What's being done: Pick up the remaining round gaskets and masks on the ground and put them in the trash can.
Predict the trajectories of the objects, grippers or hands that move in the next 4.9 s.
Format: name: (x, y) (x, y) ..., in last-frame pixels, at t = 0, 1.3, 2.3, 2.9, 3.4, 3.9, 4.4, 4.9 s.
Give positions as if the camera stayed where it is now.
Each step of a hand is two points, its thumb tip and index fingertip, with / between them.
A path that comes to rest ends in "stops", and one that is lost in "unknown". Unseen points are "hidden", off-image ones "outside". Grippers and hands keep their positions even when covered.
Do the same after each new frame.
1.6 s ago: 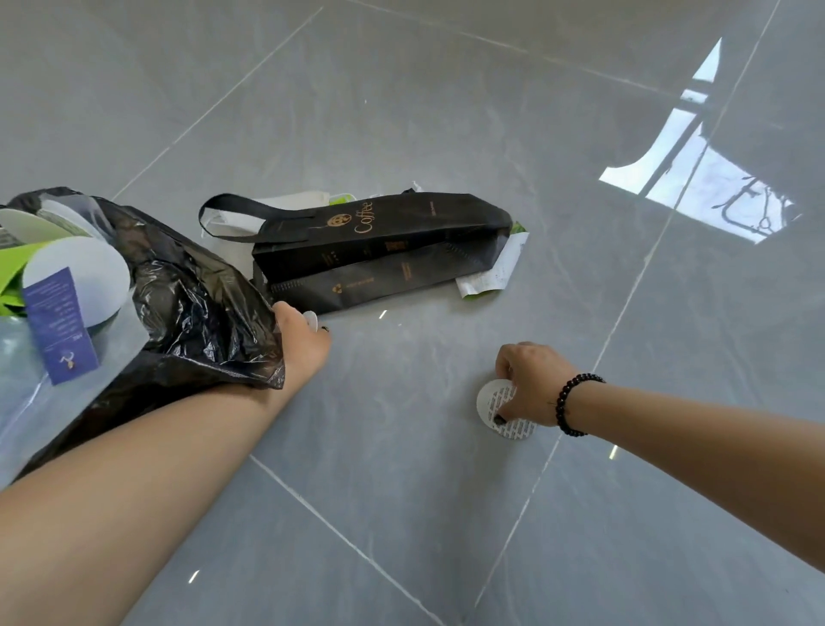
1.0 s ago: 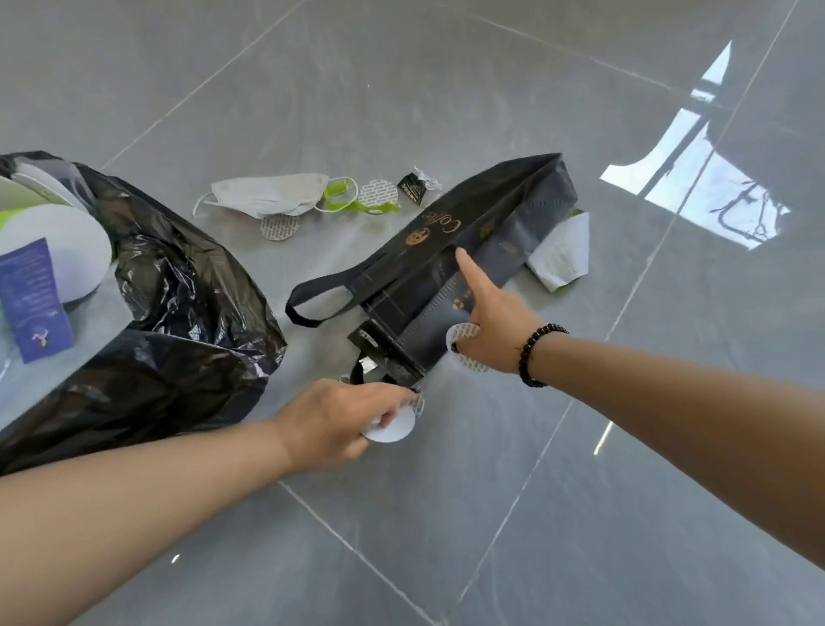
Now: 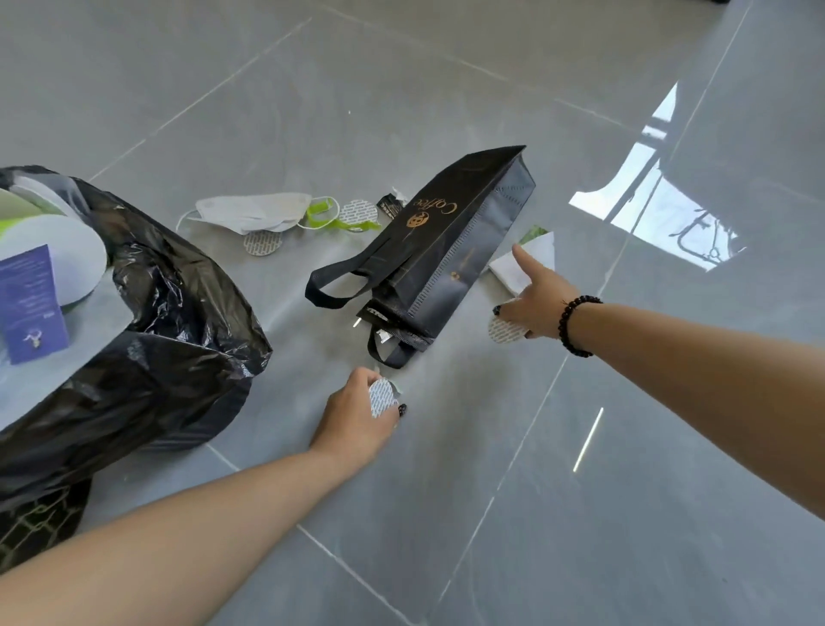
round printed white gasket: (504, 329) (498, 497) hidden hidden hidden hidden hidden hidden
round printed white gasket: (379, 396) (290, 487) hidden hidden hidden hidden hidden hidden
round printed white gasket: (391, 391) (329, 515) hidden outside stops
green paper sleeve with white receipt: (525, 261) (442, 467) hidden hidden hidden hidden hidden hidden
left hand: (396, 403)/(379, 379) (311, 490)/(308, 478) unknown
right hand: (495, 307)/(515, 247) (483, 462)/(480, 448) unknown

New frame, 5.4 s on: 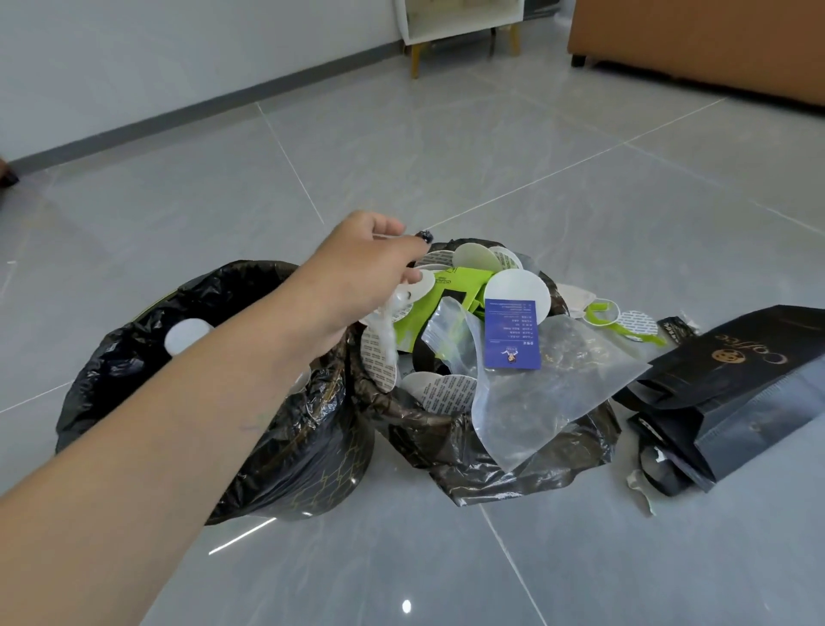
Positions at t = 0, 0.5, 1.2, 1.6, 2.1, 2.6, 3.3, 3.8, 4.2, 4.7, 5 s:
round printed white gasket: hidden hidden (536, 314) (510, 298) stops
green paper sleeve with white receipt: hidden hidden (352, 288) (384, 320) (488, 372) (514, 332) (497, 355) (446, 397) (461, 397) (476, 387) (419, 256)

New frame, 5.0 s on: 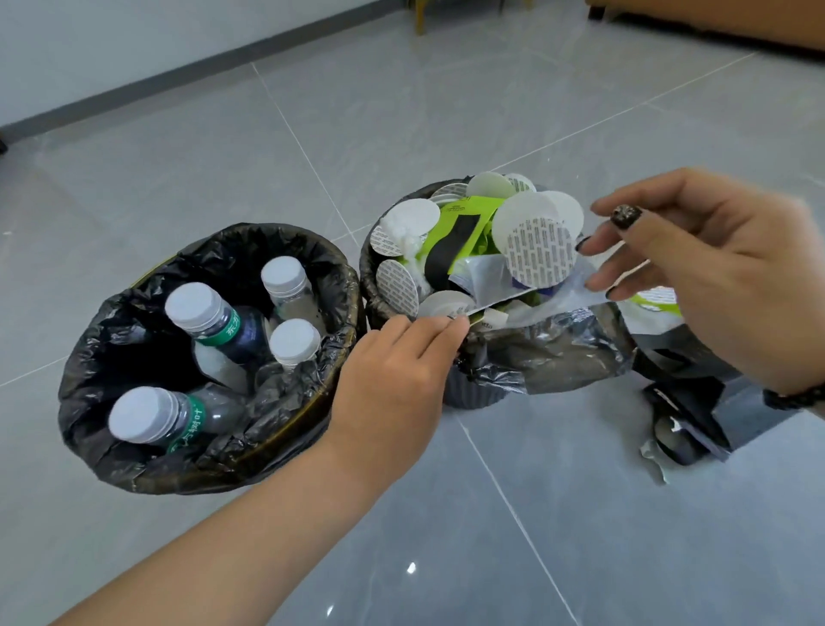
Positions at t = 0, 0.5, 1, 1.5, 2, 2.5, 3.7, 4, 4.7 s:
white face mask: (586, 263) (586, 263) (586, 263) (586, 263) (560, 260) (617, 278) (528, 330) (474, 354) (605, 350)
left hand: (431, 353)/(454, 318) (433, 280)/(430, 263) (490, 310)/(505, 292) (549, 387)/(559, 369) (590, 320)/(584, 307) (606, 263)/(601, 297) (524, 324)/(535, 311) (476, 329)/(470, 319) (599, 329)/(596, 317)
right hand: (615, 213)/(591, 211) (678, 304)/(660, 297) (613, 340)/(594, 345) (625, 314)/(609, 304) (594, 307)/(570, 286) (673, 306)/(647, 291) (436, 139)/(416, 116) (475, 47)/(468, 10) (674, 297)/(670, 275)

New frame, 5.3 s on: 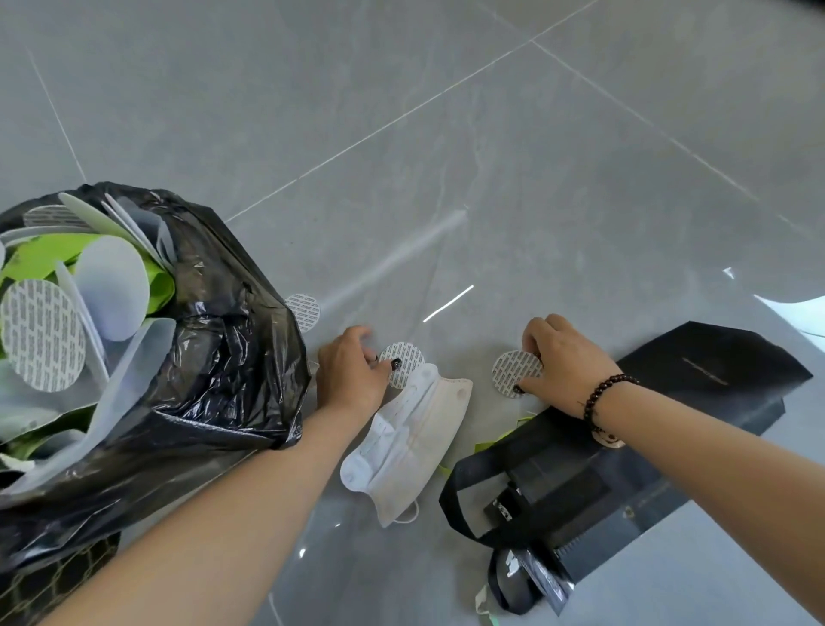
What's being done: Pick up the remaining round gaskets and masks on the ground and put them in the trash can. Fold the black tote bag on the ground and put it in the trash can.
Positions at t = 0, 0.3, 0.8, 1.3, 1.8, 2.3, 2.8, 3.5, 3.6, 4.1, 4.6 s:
white face mask: (409, 441) (409, 441) (409, 441) (409, 441) (409, 441) (409, 441) (409, 441) (414, 443) (415, 434) (432, 406) (361, 437)
round printed white gasket: (516, 373) (514, 374) (514, 375) (518, 371) (505, 368) (431, 330) outside outside stops
round printed white gasket: (402, 364) (370, 312) (355, 291) (388, 310) (399, 325) (384, 315) outside (23, 378) stops
round printed white gasket: (302, 311) (308, 306) (320, 298) (376, 279) (394, 323) (388, 327) outside hidden hidden hidden hidden
left hand: (387, 360)/(376, 334) (344, 311)/(318, 286) (328, 303)/(297, 273) (396, 306)/(371, 251) (412, 320)/(392, 318) (378, 311)/(386, 330) (257, 467)/(271, 457) (350, 482)/(341, 465) (372, 464)/(344, 427) (408, 458)/(366, 391) (339, 492)/(340, 453)
right hand: (516, 381)/(527, 351) (513, 375)/(522, 363) (514, 378)/(524, 373) (527, 374)/(519, 363) (513, 376)/(506, 358) (427, 357)/(414, 338) outside (160, 252)/(116, 251) (298, 326)/(276, 325) (499, 384)/(484, 367) (357, 446)/(352, 419)

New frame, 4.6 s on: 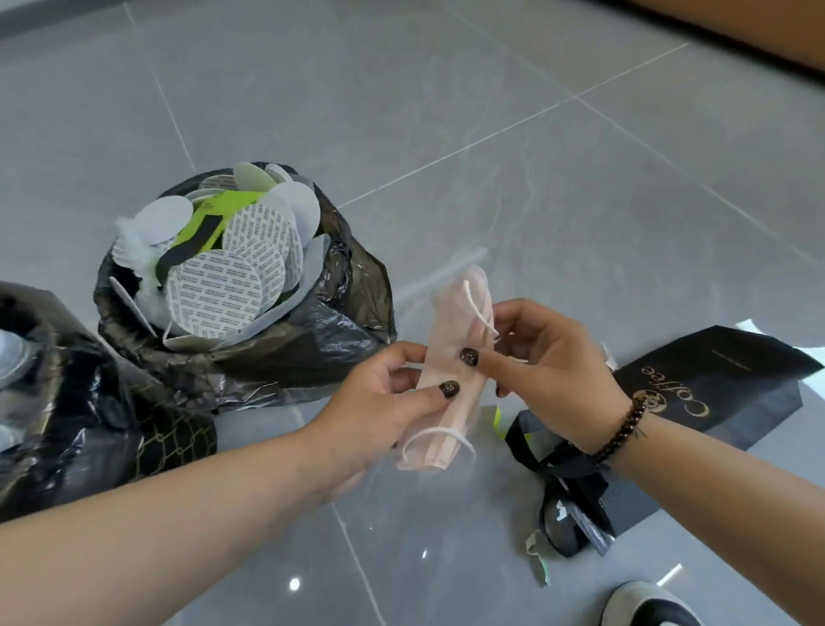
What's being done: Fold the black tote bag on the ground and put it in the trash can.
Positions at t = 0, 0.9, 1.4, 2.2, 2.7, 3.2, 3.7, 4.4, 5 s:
black coffee tote bag: (664, 426) (664, 426) (664, 426) (664, 426) (664, 426) (664, 426) (664, 426) (670, 454) (649, 395)
white face mask: (451, 370) (223, 183) (220, 197) stops
lime green strip: (498, 419) (498, 419) (498, 419) (537, 403) (557, 275) (231, 157) (289, 141) stops
crumpled black and silver wrapper: (586, 362) (586, 362) (586, 362) (643, 368) (568, 344) (347, 223) (264, 244) stops
left hand: (452, 390)/(450, 364) (175, 182)/(203, 168) (197, 120)/(239, 119) (481, 479)/(504, 442) (510, 247)/(529, 229) (158, 111)/(158, 78) (136, 151)/(117, 104) (557, 451)/(531, 416) (525, 545)/(538, 533)
right hand: (468, 356)/(472, 329) (447, 312)/(415, 287) (583, 345)/(583, 316) (638, 349)/(630, 338) (552, 331)/(548, 296) (322, 194)/(290, 125) (225, 143)/(237, 119) (629, 460)/(587, 395) (630, 342)/(622, 343)

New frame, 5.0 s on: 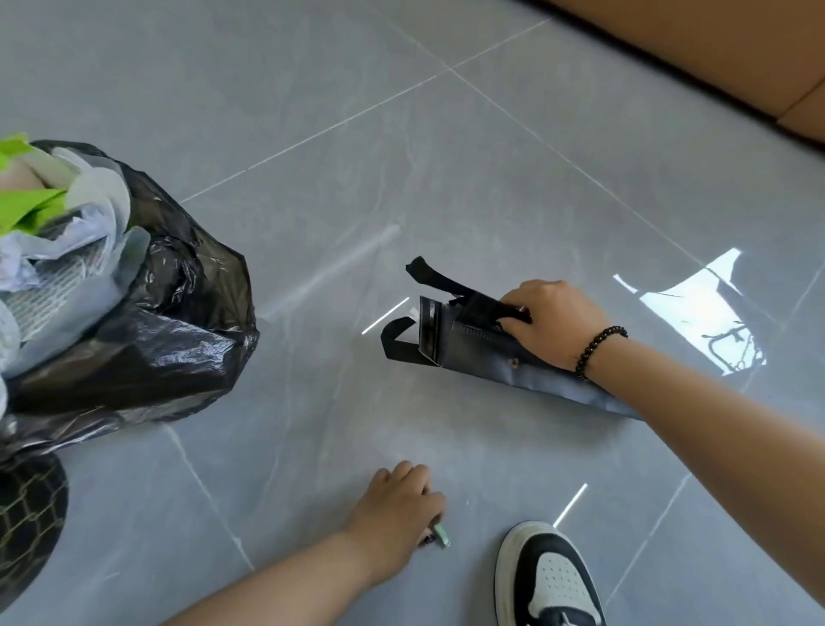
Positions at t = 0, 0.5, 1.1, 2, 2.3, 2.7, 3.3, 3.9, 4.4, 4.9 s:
black coffee tote bag: (528, 355) (484, 322) (434, 271) (447, 331) (450, 348) (431, 371) (426, 316) (447, 301) (431, 245) outside
small green and white paper scrap: (437, 532) (380, 391) hidden hidden hidden hidden hidden hidden hidden hidden
left hand: (427, 515)/(439, 501) (376, 366)/(374, 369) (71, 93)/(93, 47) (425, 277)/(440, 270) (407, 297)/(431, 261) (367, 223)/(401, 313) (413, 231)/(416, 234) (372, 209)/(426, 256) (407, 227)/(394, 197) (193, 284)/(202, 305)
right hand: (501, 310)/(496, 312) (448, 264)/(450, 266) (432, 159)/(433, 174) (492, 262)/(470, 265) (476, 294)/(456, 247) (485, 262)/(460, 271) (438, 306)/(426, 276) (460, 282)/(456, 246) (489, 248)/(467, 221) (207, 23)/outside

